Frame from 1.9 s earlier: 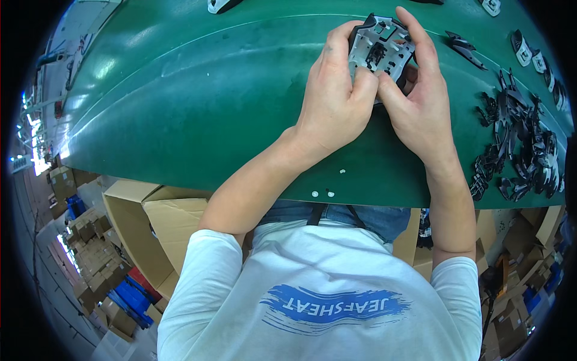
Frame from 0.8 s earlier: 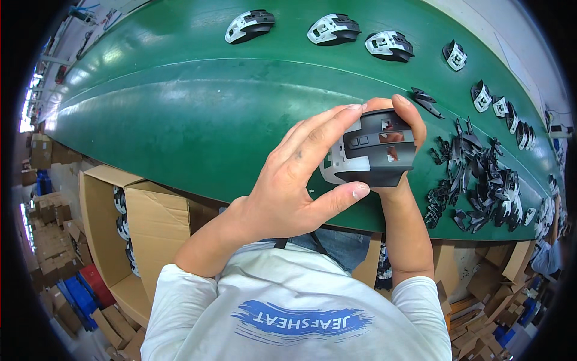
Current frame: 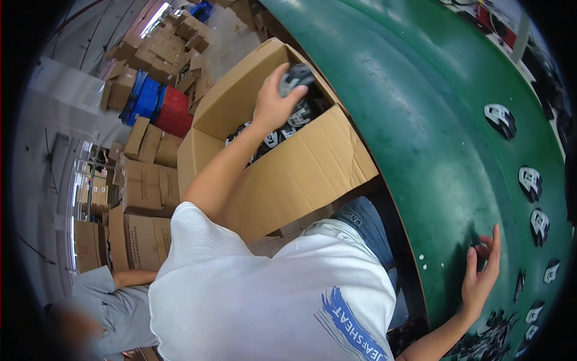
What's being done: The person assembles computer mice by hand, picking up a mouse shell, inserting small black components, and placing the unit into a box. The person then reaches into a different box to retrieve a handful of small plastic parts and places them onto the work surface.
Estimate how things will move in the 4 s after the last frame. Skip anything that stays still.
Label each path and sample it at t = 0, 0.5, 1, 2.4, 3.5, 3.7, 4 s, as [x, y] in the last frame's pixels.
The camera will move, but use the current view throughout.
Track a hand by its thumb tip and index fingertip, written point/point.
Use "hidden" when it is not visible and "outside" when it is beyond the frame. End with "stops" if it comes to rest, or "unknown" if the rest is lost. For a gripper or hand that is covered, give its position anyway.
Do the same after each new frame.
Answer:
black and white mouse shell: [500, 120] [500, 120] [500, 120] [452, 228] [441, 272] [436, 277] [442, 278]
small black plastic button insert: hidden hidden hidden [491, 322] [446, 279] [439, 281] [451, 279]
left hand: [302, 89]/[283, 65] [303, 99]/[294, 82] [298, 80]/[286, 72] [458, 197]/[470, 217] [457, 246]/[459, 270] [456, 254]/[452, 276] [442, 280]/[457, 274]
right hand: [474, 251]/[496, 225] [487, 249]/[500, 232] [488, 249]/[499, 233] [489, 329]/[494, 328] [451, 295]/[454, 291] [444, 296]/[448, 293] [444, 298]/[451, 295]

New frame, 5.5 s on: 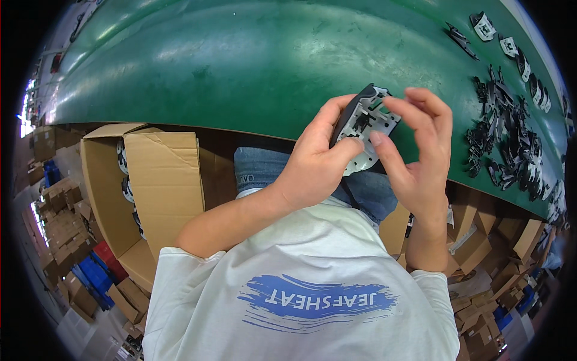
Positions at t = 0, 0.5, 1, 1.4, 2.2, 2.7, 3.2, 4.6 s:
black and white mouse shell: [365, 128] [363, 130] [358, 124] [374, 121] [118, 208] hidden hidden hidden
black and white mouse shell: outside outside outside outside outside outside outside [355, 104]
small black plastic button insert: hidden hidden hidden hidden hidden hidden [408, 76] [401, 104]
left hand: [359, 144]/[366, 102] [347, 145]/[355, 103] [336, 137]/[344, 93] [357, 142]/[359, 94] [119, 207]/[108, 207] [166, 211]/[146, 200] outside [337, 50]/[383, 71]
right hand: [381, 130]/[392, 99] [367, 145]/[377, 99] [358, 141]/[373, 89] [373, 136]/[391, 78] [484, 77]/[488, 66] [481, 69]/[482, 57] [419, 84]/[419, 67] [411, 109]/[414, 95]

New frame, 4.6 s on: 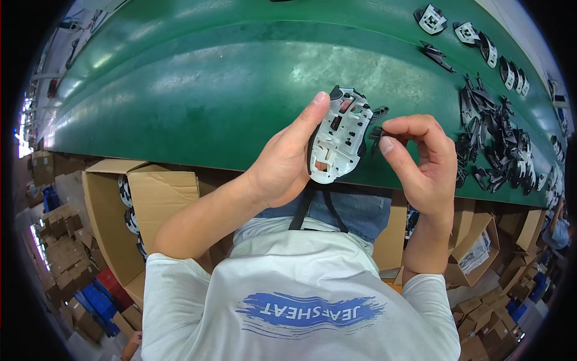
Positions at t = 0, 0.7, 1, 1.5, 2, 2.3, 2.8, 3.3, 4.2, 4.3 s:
black and white mouse shell: [339, 134] [339, 149] [340, 153] [343, 153] [343, 150] [348, 150] [347, 149] [344, 146] [335, 148] [335, 149]
small black plastic button insert: [376, 137] [338, 150] [339, 152] hidden hidden hidden [344, 148] [338, 143] [331, 151] [331, 152]
left hand: [315, 94]/[359, 106] [320, 126]/[351, 117] [319, 131]/[350, 120] [326, 140]/[349, 119] [327, 139]/[347, 113] [325, 142]/[347, 119] [321, 141]/[343, 118] [310, 131]/[347, 120] [319, 163]/[323, 124] [319, 163]/[323, 123]
right hand: [385, 140]/[387, 127] [348, 148]/[352, 141] [347, 152]/[350, 141] [353, 152]/[361, 145] [354, 143]/[359, 134] [356, 147]/[361, 140] [353, 147]/[355, 143] [354, 160]/[367, 119] [337, 166]/[351, 118] [338, 165]/[352, 117]

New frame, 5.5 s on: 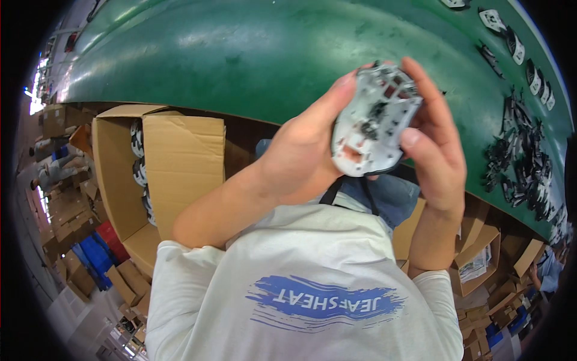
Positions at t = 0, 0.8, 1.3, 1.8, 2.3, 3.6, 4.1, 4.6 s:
black and white mouse shell: [374, 120] [140, 225] [152, 221] hidden hidden hidden hidden hidden
black and white mouse shell: hidden outside outside outside outside [432, 30] [447, 55] [449, 62]
small black plastic button insert: hidden hidden hidden [419, 67] hidden [461, 79] [457, 73] hidden
left hand: [335, 76]/[383, 79] [145, 219]/[135, 223] [159, 219]/[144, 224] [104, 152]/[91, 150] outside [404, 9]/[434, 22] [432, 35]/[446, 43] [440, 45]/[444, 48]
right hand: [400, 137]/[399, 68] [441, 76]/[438, 63] [436, 85]/[434, 76] [430, 64]/[432, 58] [435, 76]/[432, 59] [455, 76]/[467, 66] [452, 72]/[466, 58] [458, 68]/[472, 55]

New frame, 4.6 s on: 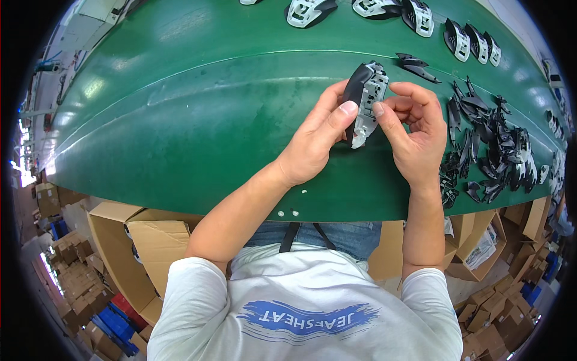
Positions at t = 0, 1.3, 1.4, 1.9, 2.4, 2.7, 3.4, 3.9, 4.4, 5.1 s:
black and white mouse shell: [365, 104] [347, 142] [344, 143] [343, 139] [340, 141] [339, 141] [335, 139] [340, 133] [343, 142] [346, 149]
small black plastic button insert: hidden [347, 141] [345, 143] [347, 139] [343, 137] [342, 136] [342, 137] [342, 129] [340, 140] [342, 146]
left hand: [343, 97]/[360, 86] [346, 95]/[359, 126] [338, 97]/[357, 127] [346, 151]/[349, 119] [336, 153]/[341, 121] [334, 151]/[339, 126] [335, 152]/[337, 121] [341, 154]/[336, 113] [333, 157]/[336, 125] [335, 160]/[335, 132]
right hand: [376, 108]/[390, 83] [370, 140]/[356, 134] [369, 139]/[358, 132] [364, 141]/[366, 128] [361, 139]/[358, 133] [360, 140]/[359, 131] [356, 144]/[356, 133] [356, 139]/[358, 124] [357, 135]/[369, 106] [356, 144]/[363, 110]

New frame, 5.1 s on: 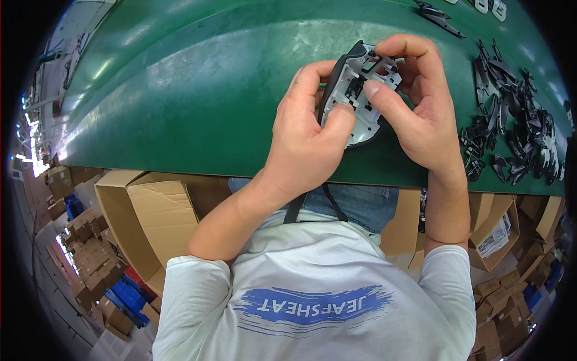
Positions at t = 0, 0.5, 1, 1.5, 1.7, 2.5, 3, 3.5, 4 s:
black and white mouse shell: [359, 94] [353, 93] [354, 89] [359, 86] [364, 95] [200, 168] [149, 255] hidden hidden
left hand: [346, 106]/[346, 76] [340, 109]/[341, 73] [331, 105]/[328, 49] [338, 103]/[332, 46] [345, 109]/[339, 60] [174, 193]/[186, 108] [152, 249]/[147, 255] [131, 235]/[125, 236] outside
right hand: [371, 87]/[378, 48] [366, 104]/[364, 39] [363, 105]/[360, 29] [361, 105]/[356, 31] [367, 109]/[358, 33] [376, 120]/[353, 47] [381, 73]/[366, 48] [364, 109]/[356, 85] [355, 129]/[347, 106]

